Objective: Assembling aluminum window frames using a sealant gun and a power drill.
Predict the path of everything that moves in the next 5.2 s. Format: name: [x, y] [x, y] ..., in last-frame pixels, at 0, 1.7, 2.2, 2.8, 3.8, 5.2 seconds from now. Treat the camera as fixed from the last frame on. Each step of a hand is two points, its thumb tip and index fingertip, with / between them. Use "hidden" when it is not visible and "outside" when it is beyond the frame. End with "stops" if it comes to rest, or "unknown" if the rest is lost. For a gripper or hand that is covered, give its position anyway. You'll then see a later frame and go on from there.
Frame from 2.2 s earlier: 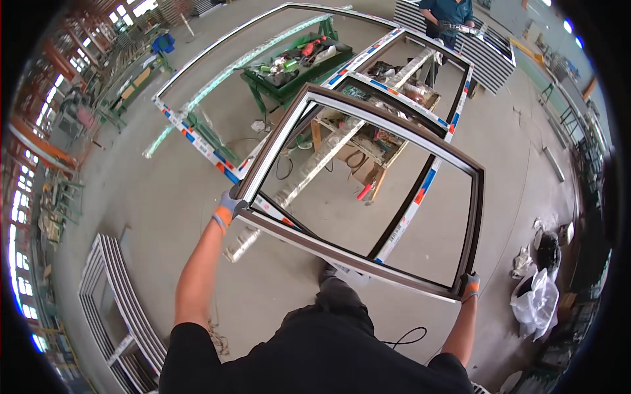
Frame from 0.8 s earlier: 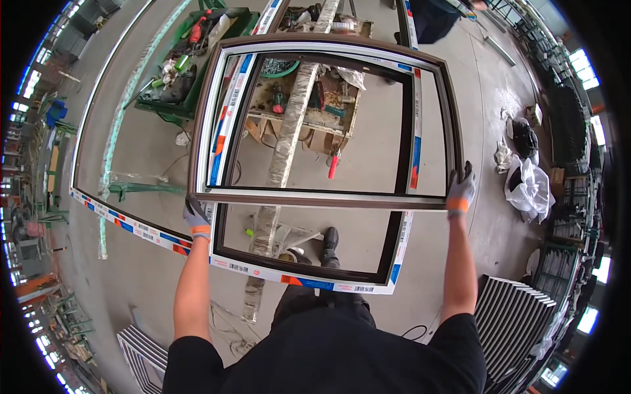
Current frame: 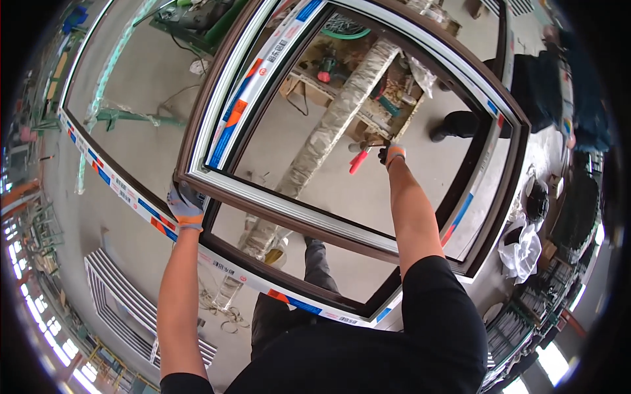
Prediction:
brown and white window sash: [353, 128] [395, 135] stops
sealant gun with red handle: [365, 153] outside [368, 392] [376, 393] [452, 374] [467, 365]
left hand: [184, 180]/[182, 173] [355, 378]/[365, 388] [370, 378]/[376, 378] [374, 383]/[387, 387] [473, 321]/[470, 317] [480, 308]/[476, 309]

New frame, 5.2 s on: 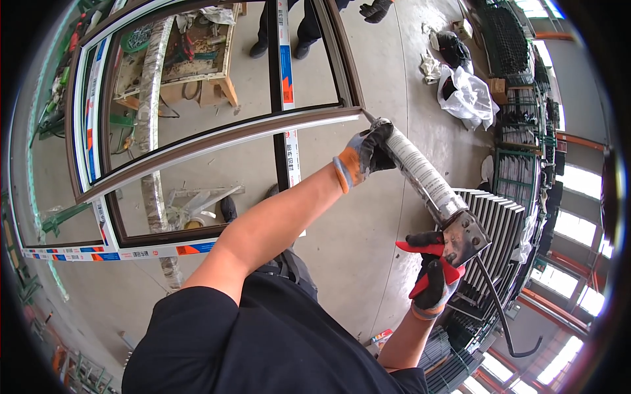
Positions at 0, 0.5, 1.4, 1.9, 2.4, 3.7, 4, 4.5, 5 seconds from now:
sealant gun with red handle: [432, 192] [430, 194] [426, 194] [419, 194] [413, 198] [351, 218] [313, 229] [263, 248] [220, 262]
left hand: [386, 124]/[394, 133] [386, 126]/[393, 134] [384, 124]/[392, 133] [383, 126]/[389, 134] [380, 131]/[385, 138] [311, 138]/[328, 144] [272, 148]/[293, 151] [219, 161]/[244, 160] [176, 170]/[190, 166]
right hand: [435, 263]/[441, 233] [431, 265]/[437, 236] [427, 265]/[435, 237] [415, 270]/[424, 241] [400, 275]/[413, 245] [336, 304]/[348, 280] [300, 318]/[313, 292] [250, 332]/[255, 311] [210, 334]/[206, 325]

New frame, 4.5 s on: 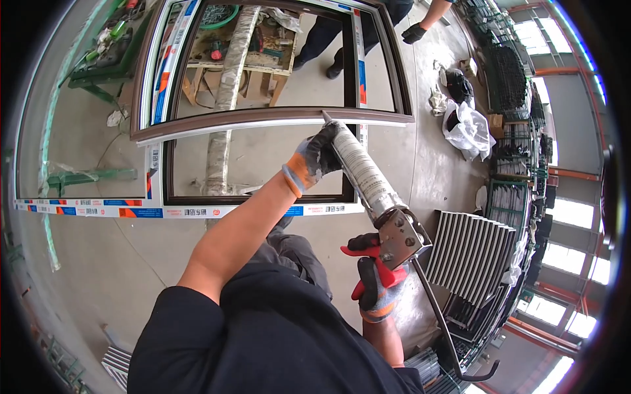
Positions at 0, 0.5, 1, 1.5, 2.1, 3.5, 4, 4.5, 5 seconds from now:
sealant gun with red handle: [375, 189] [333, 212] [266, 227] [156, 235] [107, 238] [342, 297] [315, 189] [278, 154] [277, 104]
left hand: [330, 125]/[345, 131] [289, 123]/[303, 123] [236, 127]/[251, 127] [179, 138]/[191, 135] [126, 150]/[140, 144] [291, 240]/[291, 228] [207, 182]/[199, 174] [197, 190]/[191, 183] [193, 205]/[190, 192]
right hand: [364, 263]/[368, 242] [324, 269]/[323, 258] [262, 283]/[264, 269] [175, 295]/[181, 277] [138, 296]/[135, 280] [385, 305]/[377, 285] [353, 214]/[348, 207] [285, 162]/[292, 163] [277, 109]/[280, 117]

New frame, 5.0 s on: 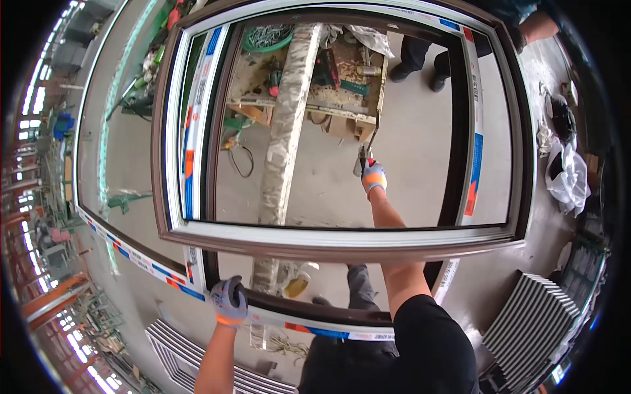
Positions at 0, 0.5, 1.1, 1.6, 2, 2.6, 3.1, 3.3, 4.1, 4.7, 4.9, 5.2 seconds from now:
brown and white window sash: [343, 123] [343, 123] [343, 123] [343, 123] [343, 123] [343, 123] [343, 123] [343, 123] [343, 123] [343, 123] [343, 123] outside
left hand: [241, 291]/[238, 278] [237, 289]/[236, 278] [240, 265]/[234, 256] [284, 282]/[266, 274] [401, 277]/[393, 267] [468, 198]/[466, 186] [488, 121]/[486, 108] [491, 94]/[487, 82] [470, 88]/[461, 76] [461, 50]/[450, 32] [452, 24]/[443, 8] [440, 3]/outside
right hand: [366, 159]/[370, 168] [365, 165]/[369, 170] [366, 294]/[370, 279] [444, 344]/[440, 344] [476, 316]/[475, 317] [505, 267]/[502, 267] [520, 198]/[517, 200] [529, 144]/[527, 146] [521, 106]/[519, 110] [509, 77]/[506, 81] [517, 91]/[515, 97] [521, 95]/[520, 100]

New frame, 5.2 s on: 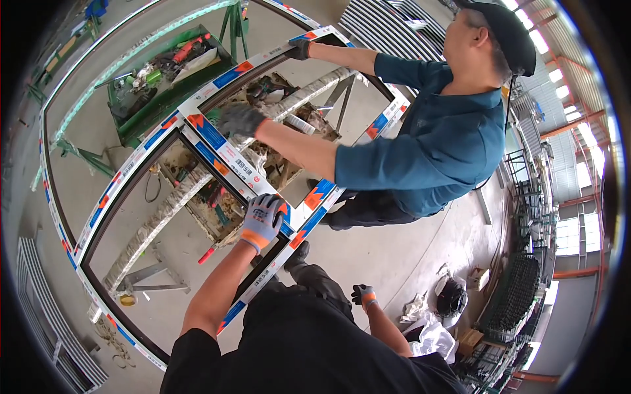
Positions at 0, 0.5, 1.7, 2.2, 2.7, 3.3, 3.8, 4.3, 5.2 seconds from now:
brown and white window sash: [298, 123] [296, 121] [304, 107] [306, 102] [280, 100] [285, 107] [276, 112] [272, 114] [292, 136]
orange mallet with wooden handle: hidden [289, 141] [289, 141] [289, 141] [285, 158] [295, 144] [212, 141] [204, 125] [323, 217]
left hand: [281, 213]/[281, 200] [288, 191]/[278, 188] [283, 194]/[269, 195] [285, 183]/[275, 188] [295, 187]/[286, 192] [287, 189]/[280, 195] [289, 184]/[284, 188] [289, 184]/[283, 191] [288, 179]/[279, 182]
right hand: [354, 285]/[352, 287] [348, 261]/[345, 261] [341, 236]/[336, 235] [277, 152]/[277, 155] [293, 164]/[295, 166] [305, 149]/[312, 144] [233, 148]/[236, 134] [220, 132]/[229, 123] [336, 224]/[342, 225]

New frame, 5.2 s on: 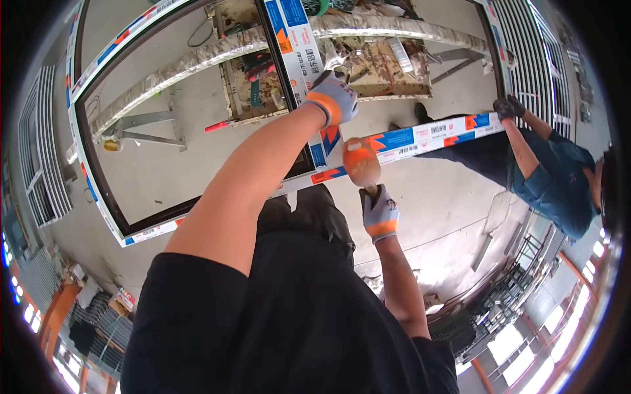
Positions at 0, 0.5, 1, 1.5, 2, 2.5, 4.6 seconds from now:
orange mallet with wooden handle: [364, 169] [421, 208] [382, 171] [387, 166] [485, 124] [507, 99] [498, 126]
left hand: [354, 104]/[341, 100] [350, 106]/[338, 99] [349, 105]/[335, 96] [347, 80]/[338, 65] [302, 46]/[298, 30] [300, 58]/[297, 45] [302, 50]/[299, 39]
right hand: [372, 190]/[377, 194] [381, 208]/[375, 214] [371, 202]/[370, 204] [377, 193]/[377, 196] [474, 140]/[468, 144] [496, 109]/[492, 113] [495, 145]/[493, 149]

